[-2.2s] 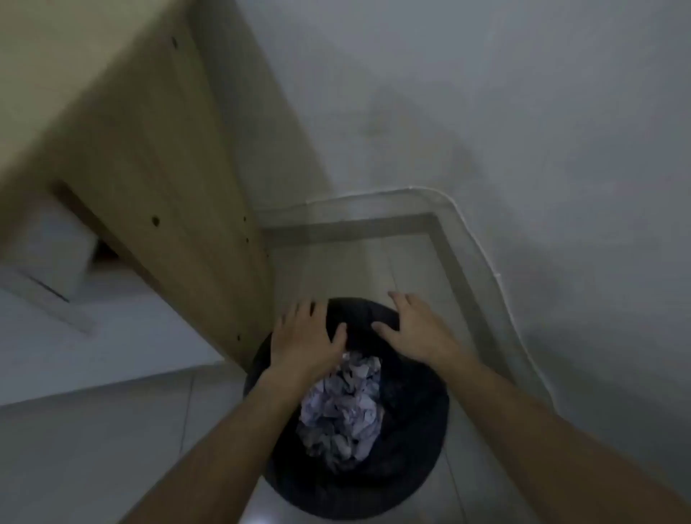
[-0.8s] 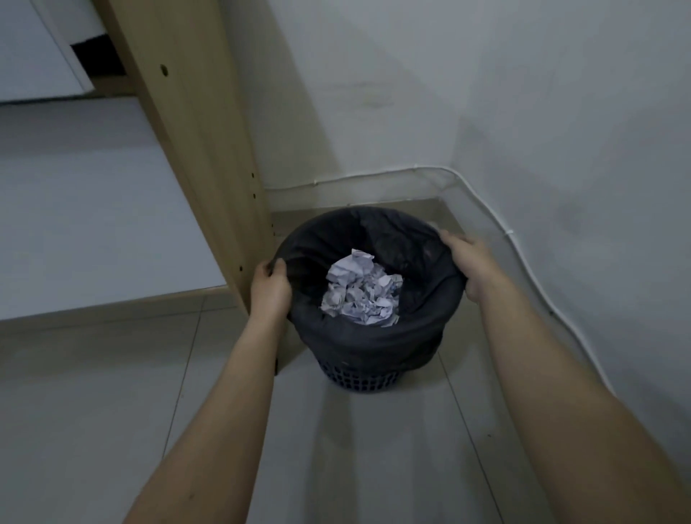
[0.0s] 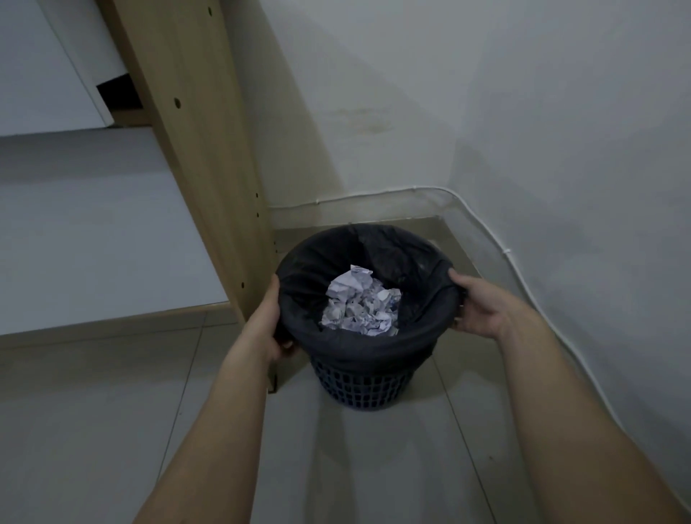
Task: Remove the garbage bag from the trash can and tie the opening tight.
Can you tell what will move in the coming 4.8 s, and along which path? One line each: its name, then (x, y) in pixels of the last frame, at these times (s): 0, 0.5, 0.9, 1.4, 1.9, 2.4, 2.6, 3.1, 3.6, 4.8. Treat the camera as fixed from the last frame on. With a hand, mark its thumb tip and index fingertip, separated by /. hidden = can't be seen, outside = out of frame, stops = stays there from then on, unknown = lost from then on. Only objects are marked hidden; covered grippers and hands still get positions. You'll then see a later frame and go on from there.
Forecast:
black garbage bag: (367, 298) (365, 288) (368, 290) (370, 285) (370, 282) (371, 281) (369, 279) (370, 280) (374, 283) (373, 316)
left hand: (282, 268)/(308, 302) (291, 285)/(293, 284) (295, 293)/(311, 304) (309, 304)/(308, 308) (313, 302)/(308, 302) (291, 279)/(289, 287) (288, 281)/(286, 288) (289, 283)/(291, 283) (288, 262)/(312, 285) (285, 267)/(291, 281)
right hand: (450, 267)/(430, 286) (441, 280)/(434, 290) (445, 309)/(439, 310) (447, 299)/(442, 298) (438, 302)/(435, 299) (447, 276)/(450, 285) (453, 263)/(454, 290) (449, 289)/(450, 289) (454, 257)/(437, 270) (442, 266)/(430, 281)

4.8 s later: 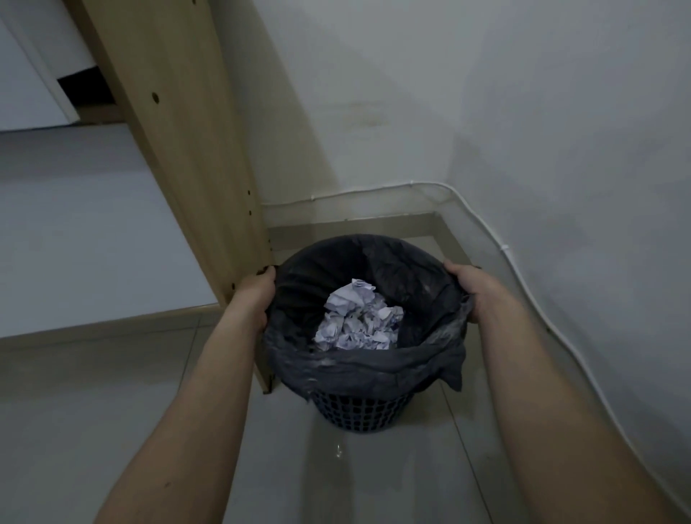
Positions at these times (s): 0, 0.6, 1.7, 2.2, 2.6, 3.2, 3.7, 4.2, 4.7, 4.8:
black garbage bag: (367, 317) (365, 316) (364, 310) (362, 305) (363, 302) (366, 306) (373, 313) stops
left hand: (277, 266)/(284, 281) (276, 253)/(284, 265) (301, 239)/(298, 240) (284, 232)/(298, 237) (267, 223)/(283, 228) (265, 220)/(278, 220) (292, 249)/(296, 258) (295, 259)/(294, 257) (280, 247)/(286, 251) (281, 244)/(287, 248)
right hand: (438, 264)/(427, 279) (452, 240)/(434, 258) (437, 223)/(429, 230) (443, 217)/(431, 223) (445, 223)/(436, 224) (445, 221)/(440, 224) (445, 228)/(442, 232) (423, 258)/(423, 258) (439, 239)/(435, 232) (438, 239)/(435, 232)

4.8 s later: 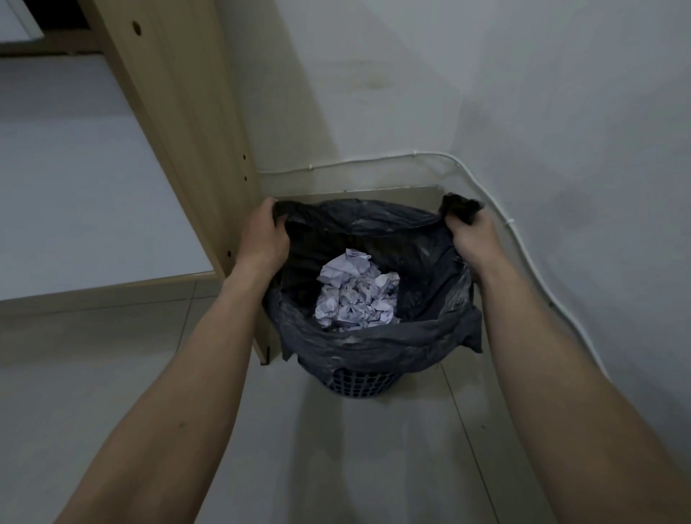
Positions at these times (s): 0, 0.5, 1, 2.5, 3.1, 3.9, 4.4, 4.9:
black garbage bag: (370, 286) (365, 278) (366, 276) (384, 248) (386, 259) (372, 253) (372, 250) (367, 239)
left hand: (279, 212)/(286, 216) (257, 191)/(263, 192) (284, 187)/(283, 192) (330, 219)/(297, 175) (286, 210)/(283, 219) (287, 157)/(291, 156) (323, 184)/(293, 151) (309, 149)/(319, 141)
right hand: (445, 210)/(441, 202) (438, 215)/(436, 215) (458, 176)/(460, 180) (495, 160)/(489, 163) (468, 193)/(463, 205) (468, 189)/(464, 168) (474, 152)/(481, 183) (458, 158)/(447, 152)

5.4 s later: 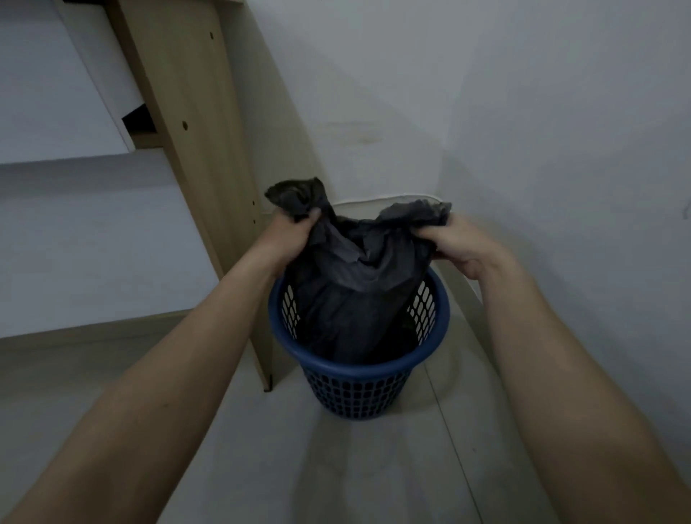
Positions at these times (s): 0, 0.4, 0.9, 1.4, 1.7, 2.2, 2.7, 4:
black garbage bag: (357, 281) (360, 280) (361, 276) (360, 278) (361, 257) (358, 273) (356, 275) (357, 290)
left hand: (321, 206)/(316, 203) (352, 221)/(330, 203) (330, 203)/(330, 206) (389, 215)/(385, 200) (343, 166)/(348, 174) (364, 182)/(370, 179) (357, 199)/(338, 169) (387, 224)/(386, 222)
right hand: (408, 230)/(405, 222) (408, 199)/(399, 203) (411, 191)/(410, 184) (370, 157)/(354, 159) (406, 188)/(460, 174) (337, 256)/(334, 241) (341, 198)/(346, 198) (346, 243)/(353, 227)

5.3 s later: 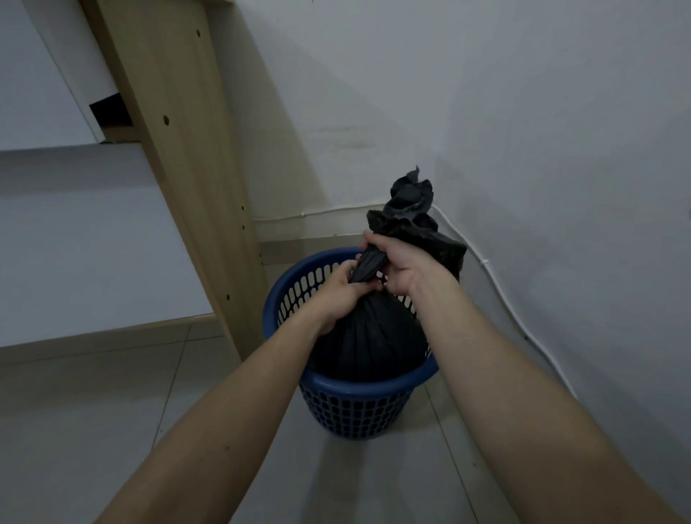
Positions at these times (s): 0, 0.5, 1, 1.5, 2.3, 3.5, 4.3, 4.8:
black garbage bag: (373, 313) (363, 323) (362, 337) (365, 337) (361, 332) (352, 339) (354, 340) (356, 328)
left hand: (379, 285)/(376, 274) (366, 268)/(374, 285) (368, 274)/(374, 298) (372, 283)/(371, 279) (368, 266)/(376, 273) (343, 288)/(355, 261) (358, 287)/(355, 293) (351, 274)/(357, 278)
right hand: (360, 234)/(363, 248) (371, 277)/(396, 293) (367, 298)/(371, 289) (358, 271)/(377, 290) (380, 256)/(375, 260) (346, 299)/(352, 308) (357, 300)/(358, 298) (367, 288)/(367, 269)

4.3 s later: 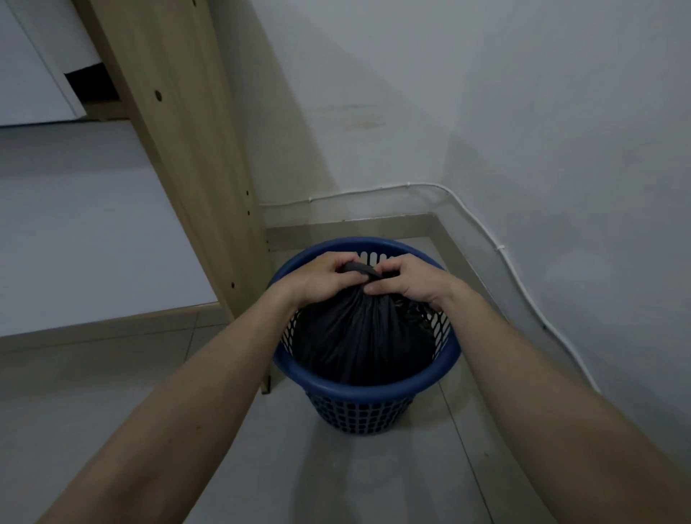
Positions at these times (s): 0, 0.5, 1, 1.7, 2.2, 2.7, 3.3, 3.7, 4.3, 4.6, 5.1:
left hand: (367, 275)/(364, 281) (360, 261)/(366, 265) (369, 260)/(354, 263) (360, 267)/(371, 265) (334, 237)/(347, 250) (360, 271)/(357, 262) (352, 271)/(351, 263) (356, 268)/(360, 263) (364, 268)/(364, 261) (362, 273)/(359, 257) (353, 267)/(352, 259)
right hand: (366, 289)/(367, 286) (376, 276)/(377, 256) (378, 262)/(376, 258) (364, 274)/(367, 246) (360, 269)/(363, 267) (362, 269)/(370, 266) (360, 271)/(367, 268) (370, 255)/(363, 251) (388, 242)/(380, 244) (378, 246)/(369, 248) (367, 254)/(357, 256)

